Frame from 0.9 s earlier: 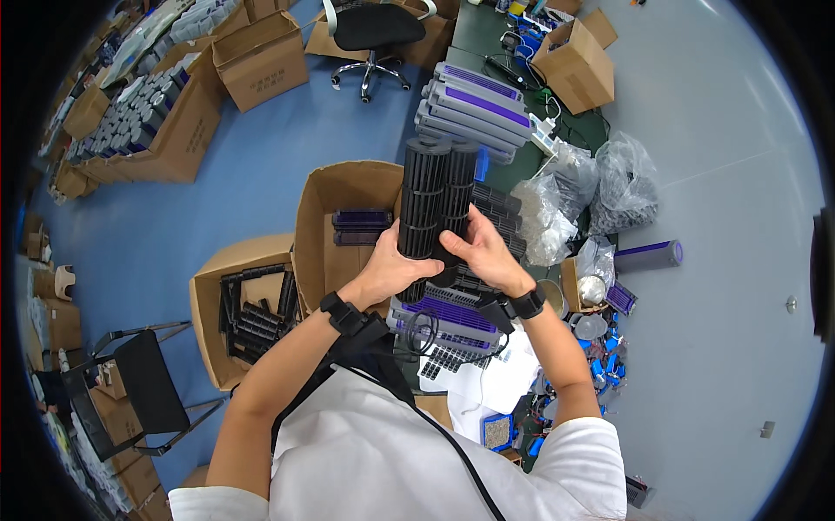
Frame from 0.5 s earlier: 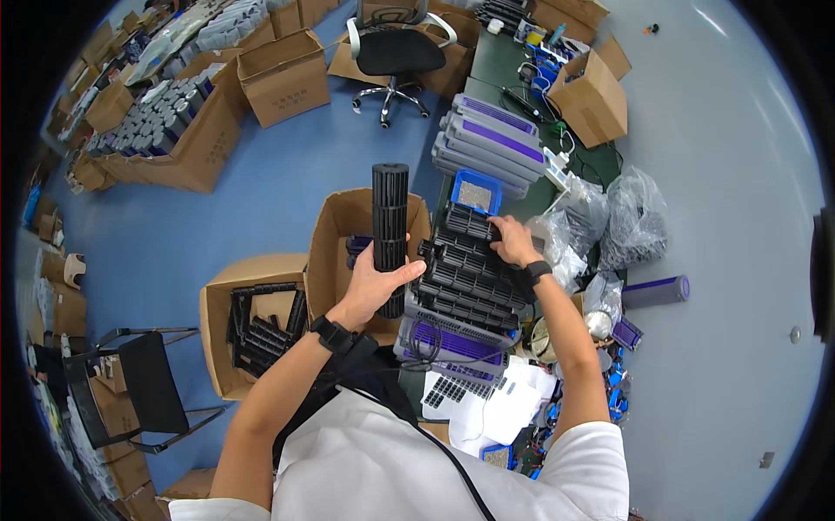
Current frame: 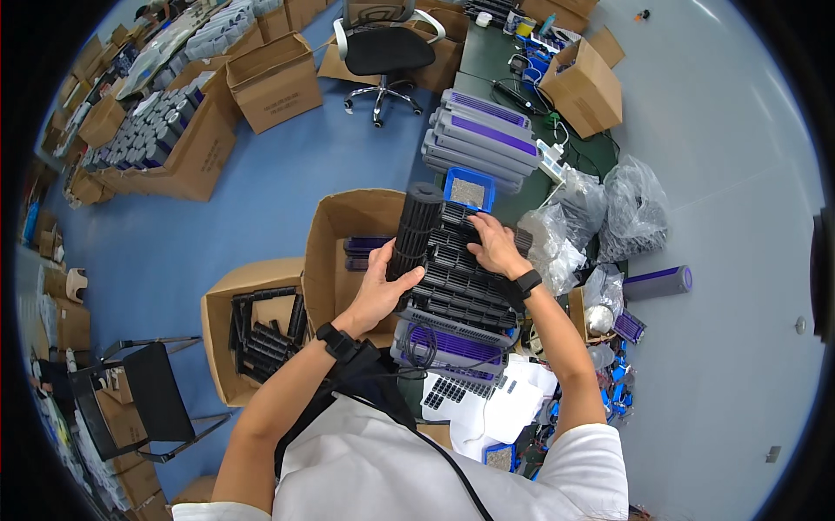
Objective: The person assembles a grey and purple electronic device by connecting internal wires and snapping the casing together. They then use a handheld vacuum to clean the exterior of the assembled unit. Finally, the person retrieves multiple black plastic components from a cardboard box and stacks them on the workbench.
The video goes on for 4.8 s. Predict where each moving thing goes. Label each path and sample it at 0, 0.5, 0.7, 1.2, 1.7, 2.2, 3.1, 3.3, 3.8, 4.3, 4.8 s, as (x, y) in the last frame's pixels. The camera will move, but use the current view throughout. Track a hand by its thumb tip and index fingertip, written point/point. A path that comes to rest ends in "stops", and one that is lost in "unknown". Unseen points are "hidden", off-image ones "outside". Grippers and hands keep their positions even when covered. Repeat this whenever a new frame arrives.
black cylindrical fan rotor: (414, 241) (450, 240) (462, 227) (401, 249) hidden hidden hidden hidden hidden hidden hidden
first bunch of black fan rotors: hidden hidden hidden (263, 353) (263, 353) (257, 362) (259, 360) (256, 364) (199, 359) (140, 392) (131, 335)
second bunch of black fan rotors: hidden hidden hidden (269, 339) (269, 339) (265, 340) (267, 350) (268, 356) (220, 343) (426, 286) (470, 263)
left hand: (420, 270)/(407, 240) (429, 284)/(416, 246) (379, 281)/(370, 247) (186, 319)/(183, 310) (224, 392)/(225, 390) (272, 377)/(271, 384) (269, 360)/(273, 360) (270, 367)/(273, 365) (218, 376)/(218, 365) (150, 399)/(154, 388) (141, 346)/(143, 332)
right hand: (473, 247)/(472, 217) (462, 257)/(456, 223) (486, 247)/(483, 219) (424, 261)/(409, 234) (257, 347)/(252, 337) (286, 351)/(285, 335) (272, 361)/(276, 361) (274, 371)/(276, 367) (230, 370)/(231, 356) (410, 343)/(463, 271) (516, 305)/(499, 248)

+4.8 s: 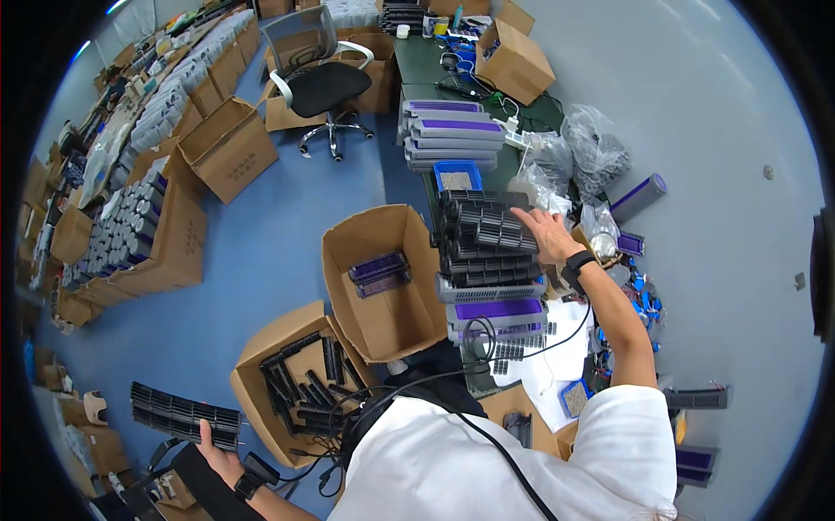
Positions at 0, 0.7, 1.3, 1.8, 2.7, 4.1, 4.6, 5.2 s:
first bunch of black fan rotors: (185, 414) (198, 354) (342, 231) (447, 248) (311, 353) (276, 388) (382, 246) (478, 193)
left hand: (201, 421)/(197, 407) (227, 369)/(210, 354) (393, 268)/(375, 243) (451, 324)/(442, 269) (293, 381)/(321, 352) (328, 421)/(286, 368) (415, 288)/(402, 234) (472, 219)/(484, 170)
right hand: (545, 251)/(515, 208) (521, 247)/(488, 213) (481, 262)/(489, 212) (453, 307)/(447, 221) (382, 397)/(327, 420) (590, 256)/(618, 238) (591, 306)/(598, 295) (546, 287)/(548, 282)

